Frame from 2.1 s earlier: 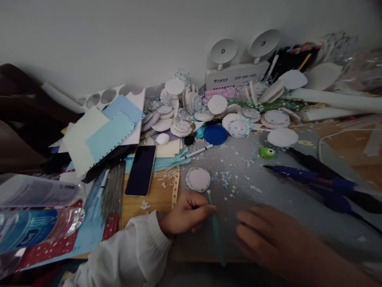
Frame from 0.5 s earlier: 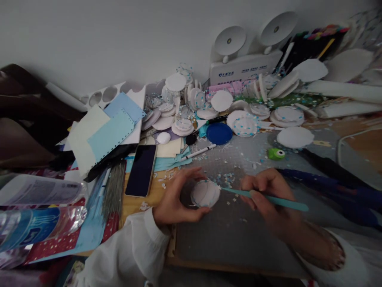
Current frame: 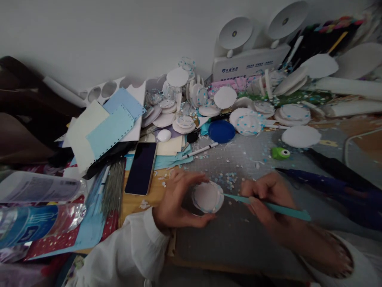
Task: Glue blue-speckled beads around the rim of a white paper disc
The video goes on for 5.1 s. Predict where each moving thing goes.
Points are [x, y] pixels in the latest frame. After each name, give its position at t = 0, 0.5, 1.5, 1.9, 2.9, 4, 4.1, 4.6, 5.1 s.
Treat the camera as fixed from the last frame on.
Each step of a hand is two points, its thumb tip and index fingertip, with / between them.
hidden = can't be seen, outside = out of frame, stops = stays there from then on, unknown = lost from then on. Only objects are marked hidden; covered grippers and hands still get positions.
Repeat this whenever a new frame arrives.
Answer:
teal tweezers: [269, 206] [268, 208] [266, 184] [275, 186] [269, 184] [280, 192] [282, 196] [274, 200] [271, 189]
white paper disc with beaded wire rim: [208, 196] [207, 196] [206, 193] [215, 199] [215, 199] [215, 205] [216, 206] stops
left hand: [214, 218]/[207, 177] [213, 212]/[206, 178] [211, 208]/[207, 176] outside unknown
right hand: [249, 194]/[260, 200] [251, 195]/[262, 202] [256, 175]/[268, 181] [266, 176]/[278, 181] [258, 175]/[266, 180] [271, 186]/[275, 188] [266, 192]/[272, 191] [250, 193]/[260, 194] [259, 182]/[266, 186]

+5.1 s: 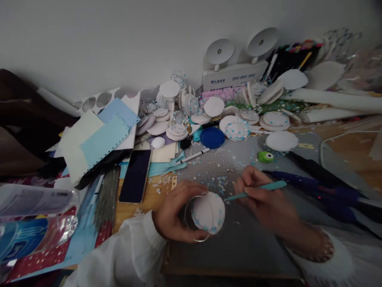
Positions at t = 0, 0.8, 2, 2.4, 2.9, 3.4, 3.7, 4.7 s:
teal tweezers: [255, 191] [255, 180] [256, 182] [252, 188] [267, 188] [258, 188] [264, 179] [261, 183]
white paper disc with beaded wire rim: [209, 212] [204, 197] [208, 200] [208, 197] [205, 201] [199, 211] [167, 190] [195, 202]
left hand: [210, 240]/[210, 196] [206, 214]/[201, 181] [209, 219]/[206, 185] [213, 227]/[209, 182] [201, 205]/[202, 183] [194, 196]/[205, 183] [159, 170]/[174, 166] [202, 220]/[203, 187]
right hand: [245, 185]/[252, 189] [244, 173]/[246, 175] [243, 174]/[247, 175] [237, 181]/[242, 181] [249, 179]/[255, 180] [244, 181]/[247, 181] [248, 170]/[251, 173] [241, 180]/[242, 179]

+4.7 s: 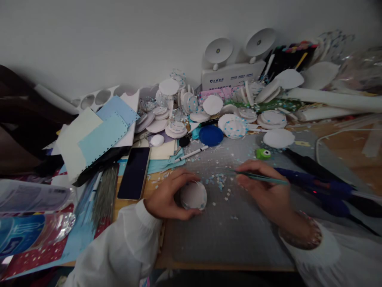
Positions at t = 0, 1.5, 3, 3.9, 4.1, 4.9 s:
teal tweezers: [258, 176] [242, 174] [234, 172] [232, 173] [230, 175] [228, 175]
white paper disc with beaded wire rim: [193, 197] [200, 204] stops
left hand: [199, 215]/[201, 182] [196, 209]/[206, 184] [199, 180]/[199, 181] [203, 185]/[203, 178] stops
right hand: [238, 175]/[239, 173] [230, 176]/[232, 178] [223, 172]/[227, 172] [224, 173]/[227, 174] [221, 176]/[226, 176] [220, 175]/[224, 176]

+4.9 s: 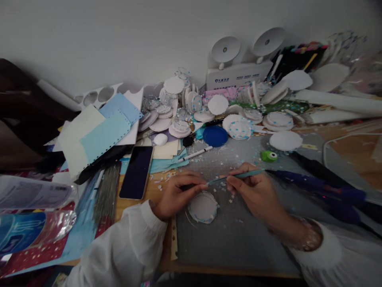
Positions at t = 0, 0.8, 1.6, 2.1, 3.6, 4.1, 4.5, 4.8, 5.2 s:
teal tweezers: [235, 177] [237, 178] [236, 183] [240, 179] [183, 214] [182, 213] [184, 210] stops
blue hot glue gun: [325, 187] [325, 187] [325, 187] [325, 187] [325, 187] [362, 164] [254, 170] [247, 172] [245, 172]
left hand: [208, 187]/[209, 188] [208, 188]/[208, 189] [207, 192]/[209, 193] [203, 187]/[203, 191] [198, 193]/[191, 209] [199, 195]/[191, 209] [200, 196]/[188, 211] [203, 195]/[189, 210] [203, 196]/[189, 211]
right hand: [227, 177]/[230, 177] [229, 178]/[233, 179] [228, 182]/[233, 183] [236, 178]/[242, 179] [324, 203]/[333, 201] [302, 172]/[327, 182] [245, 177]/[254, 186] [243, 181]/[251, 191] [245, 181]/[252, 191]

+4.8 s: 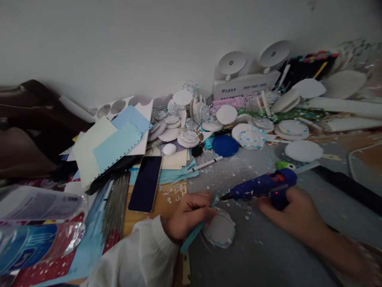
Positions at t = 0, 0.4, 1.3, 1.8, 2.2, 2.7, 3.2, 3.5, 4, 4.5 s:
teal tweezers: [199, 226] [200, 227] [201, 228] [207, 228] [208, 226] [213, 224] [282, 187] [272, 195] [273, 199] [270, 201]
white paper disc with beaded wire rim: [220, 228] [220, 228] [220, 228] [220, 228] [220, 228] [220, 228] [220, 227] [219, 226] [224, 221] [225, 222]
blue hot glue gun: [266, 186] [264, 186] [283, 181] [332, 193] [338, 193] stops
left hand: [218, 210]/[203, 228] [218, 212]/[203, 228] [217, 211]/[206, 229] [210, 201]/[217, 216] [209, 196]/[216, 209] [207, 191]/[200, 211] [223, 221]/[227, 209] [221, 211]/[221, 220] [220, 210]/[222, 215] [222, 212]/[224, 217]
right hand: [260, 195]/[270, 207] [263, 195]/[271, 206] [272, 184]/[278, 177] [316, 197]/[329, 203] unknown

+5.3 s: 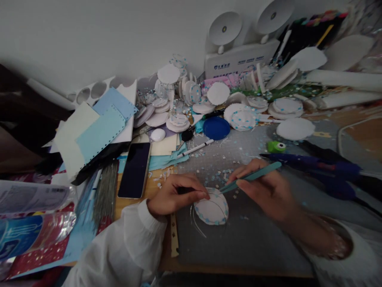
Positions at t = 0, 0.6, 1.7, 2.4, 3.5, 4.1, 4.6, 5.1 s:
teal tweezers: [251, 178] [261, 168] [244, 173] [247, 183] [241, 177] stops
left hand: [208, 195]/[211, 200] [208, 195]/[210, 200] [211, 196]/[217, 194] [213, 194]/[214, 188] [210, 192]/[210, 193] [210, 192]/[210, 192] [211, 192]/[211, 193] [208, 189]/[208, 189]
right hand: [237, 180]/[238, 182] [246, 171]/[245, 171] [235, 175]/[231, 178] [233, 184]/[232, 187] [230, 179]/[231, 180] [228, 178]/[231, 179] [231, 173]/[234, 176] [229, 177]/[232, 178]

